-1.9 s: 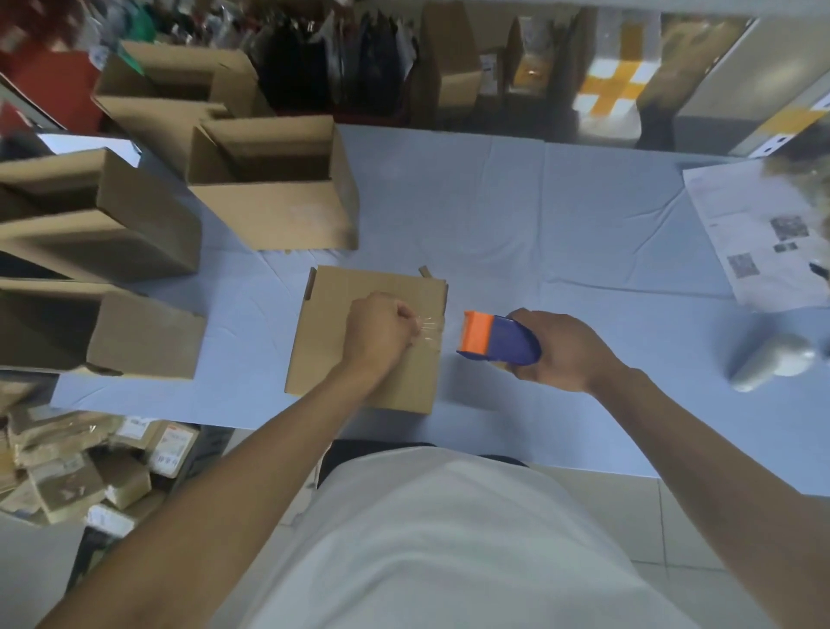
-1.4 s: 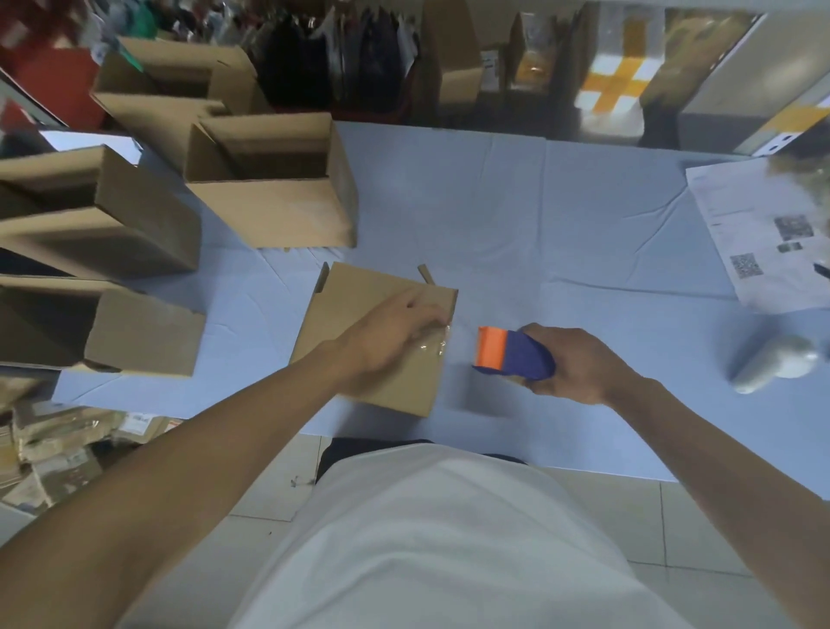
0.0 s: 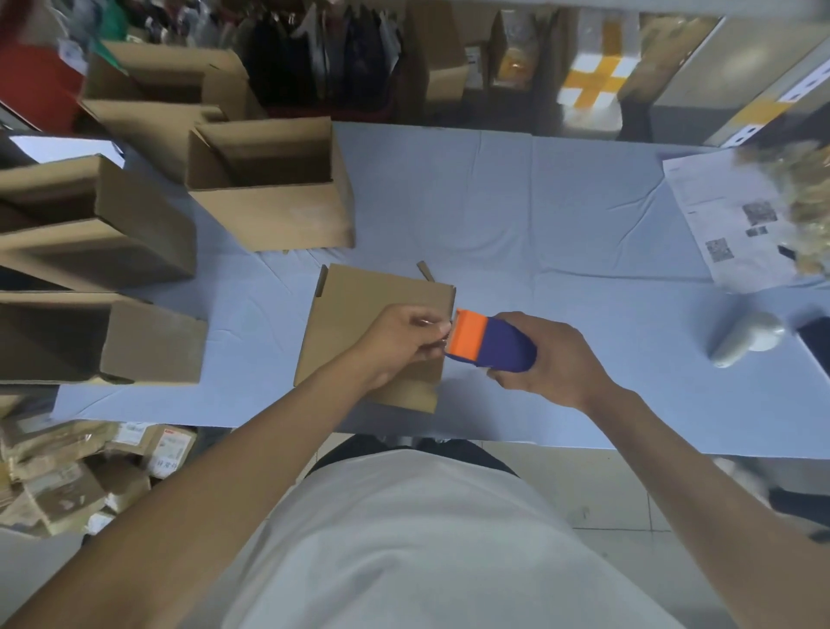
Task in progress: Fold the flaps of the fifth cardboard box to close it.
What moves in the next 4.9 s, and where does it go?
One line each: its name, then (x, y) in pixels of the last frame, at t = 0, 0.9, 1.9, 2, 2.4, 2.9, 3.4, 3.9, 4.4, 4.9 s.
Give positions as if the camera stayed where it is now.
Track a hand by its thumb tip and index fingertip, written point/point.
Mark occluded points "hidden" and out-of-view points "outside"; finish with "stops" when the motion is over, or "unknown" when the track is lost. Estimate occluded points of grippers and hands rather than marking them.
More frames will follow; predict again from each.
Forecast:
small brown cardboard box: (376, 337) (376, 337) (371, 337) (371, 336) (340, 315) (325, 344) (395, 402) (403, 389) (380, 302) (364, 307)
orange and blue tape dispenser: (493, 342) (515, 372) (485, 353) (490, 315) (507, 321) stops
left hand: (447, 325)/(452, 327) (412, 349)/(408, 352) (438, 372)/(433, 366) (426, 372)/(430, 374) (373, 383)/(401, 353) (305, 329)/(314, 328) (387, 346)/(397, 351) (392, 339)/(389, 345) (378, 296)/(341, 243) (331, 309)/(319, 266)
right hand: (492, 375)/(489, 332) (520, 401)/(514, 362) (449, 360)/(493, 345) (482, 333)/(513, 319) (431, 351)/(411, 291) (344, 340)/(341, 310) (409, 352)/(403, 349) (406, 340)/(403, 338) (391, 291)/(437, 241) (367, 345)/(414, 286)

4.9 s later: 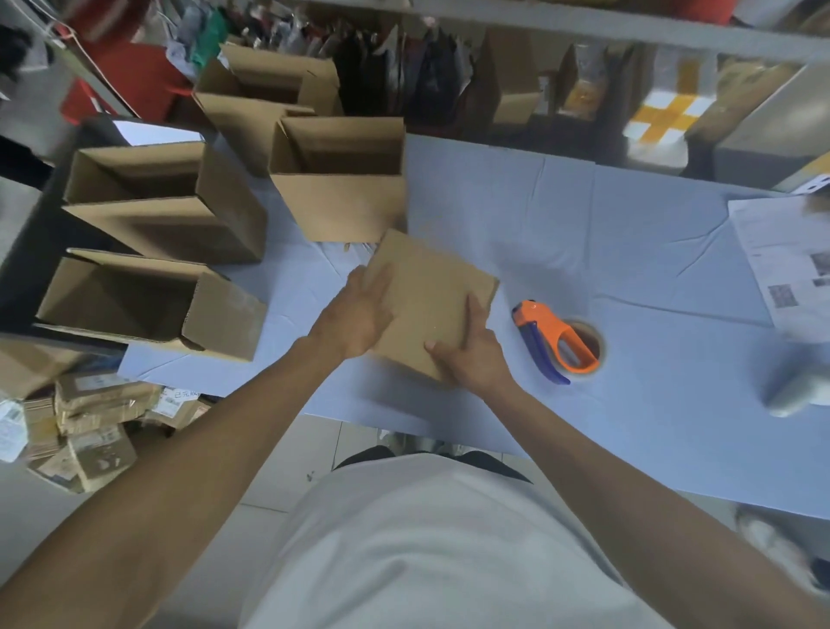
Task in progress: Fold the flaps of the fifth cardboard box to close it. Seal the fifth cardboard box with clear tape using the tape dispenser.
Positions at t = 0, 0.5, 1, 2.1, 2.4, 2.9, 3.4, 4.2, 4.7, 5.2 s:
small brown cardboard box: (425, 306) (432, 355) (437, 367) (444, 361) (443, 354) (432, 314) (427, 319) (429, 318) (433, 316) (424, 317)
orange and blue tape dispenser: (556, 342) (556, 342) (556, 342) (556, 342) (556, 342) (553, 334) (538, 331) (556, 349) (529, 344) (554, 342)
left hand: (393, 304)/(386, 263) (430, 366)/(414, 312) (444, 343)/(415, 296) (436, 300)/(434, 315) (482, 359)/(461, 306) (458, 376)/(481, 306) (502, 299)/(508, 310) (466, 319)/(467, 314) (509, 317)/(489, 318) (483, 302)/(491, 314)
right hand: (423, 343)/(473, 292) (474, 339)/(470, 312) (478, 345)/(469, 310) (469, 302)/(462, 307) (489, 301)/(485, 307) (557, 368)/(537, 322) (524, 363)/(541, 328) (563, 377)/(563, 345) (529, 371)/(542, 346) (556, 375)/(561, 344)

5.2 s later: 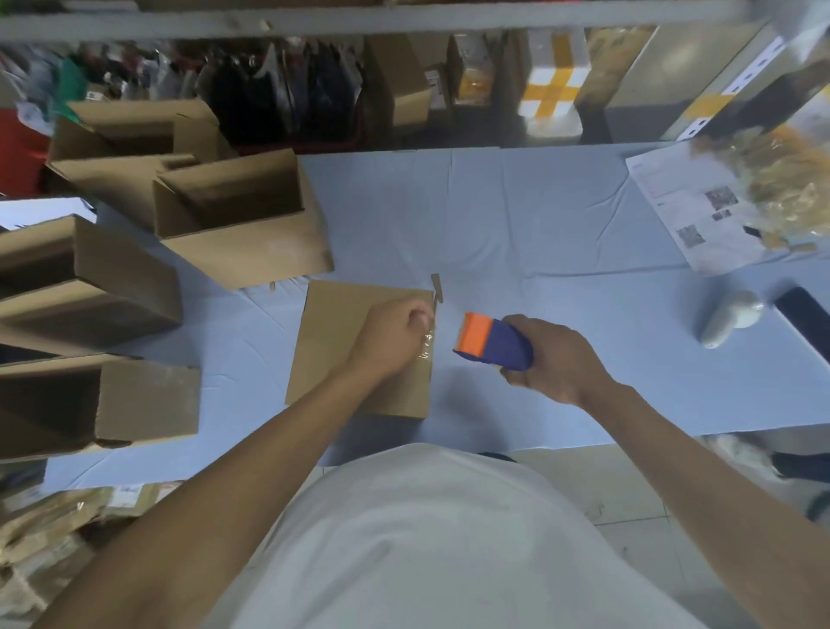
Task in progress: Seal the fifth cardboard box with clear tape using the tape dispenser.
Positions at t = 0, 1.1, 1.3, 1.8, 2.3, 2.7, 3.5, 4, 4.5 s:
small brown cardboard box: (363, 348) (362, 350) (362, 350) (358, 353) (359, 352) (357, 352) (351, 359) (419, 388) (400, 378)
orange and blue tape dispenser: (494, 342) (451, 345) (462, 351) (495, 378) (462, 389) (473, 339) (489, 364) stops
left hand: (418, 317)/(429, 328) (409, 333)/(411, 330) (405, 339)/(402, 338) (399, 361)/(371, 355) (436, 377)/(421, 375) (409, 387)/(416, 378) (404, 424)/(380, 382) (385, 358)/(395, 347) (383, 320)/(386, 328)
right hand: (505, 372)/(503, 340) (461, 376)/(457, 337) (481, 379)/(469, 342) (518, 402)/(500, 368) (468, 400)/(476, 377) (475, 364)/(479, 340) (419, 362)/(419, 366) (408, 345)/(408, 347) (401, 320)/(409, 327)

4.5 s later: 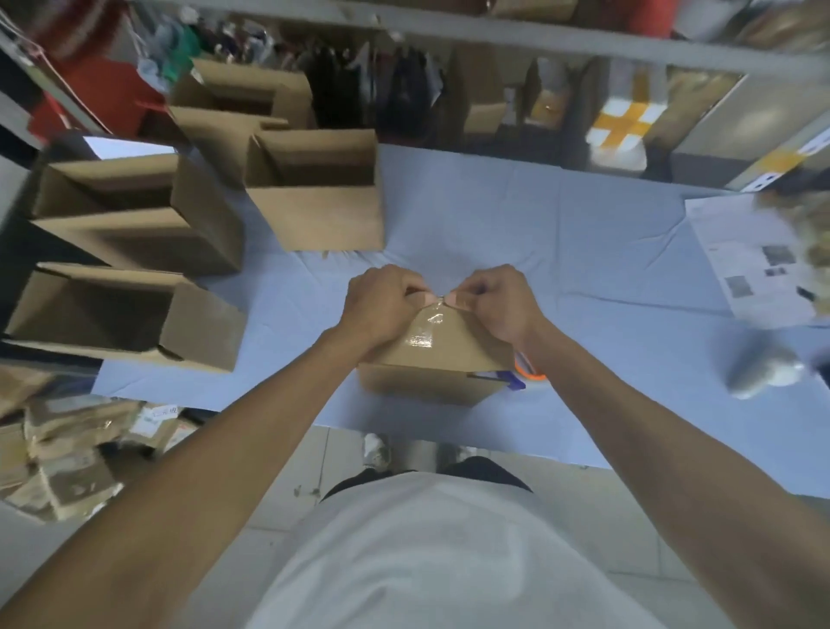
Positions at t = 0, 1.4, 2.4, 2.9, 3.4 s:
small brown cardboard box: (434, 348) (431, 359) (414, 320) (381, 302) (350, 291)
left hand: (428, 293)/(429, 302) (421, 305)/(418, 315) (395, 281)/(391, 296) (353, 293)/(334, 259) (307, 280)/(276, 239)
right hand: (445, 296)/(451, 304) (444, 330)/(442, 319) (440, 274)/(452, 263) (397, 332)/(442, 306) (391, 310)/(427, 249)

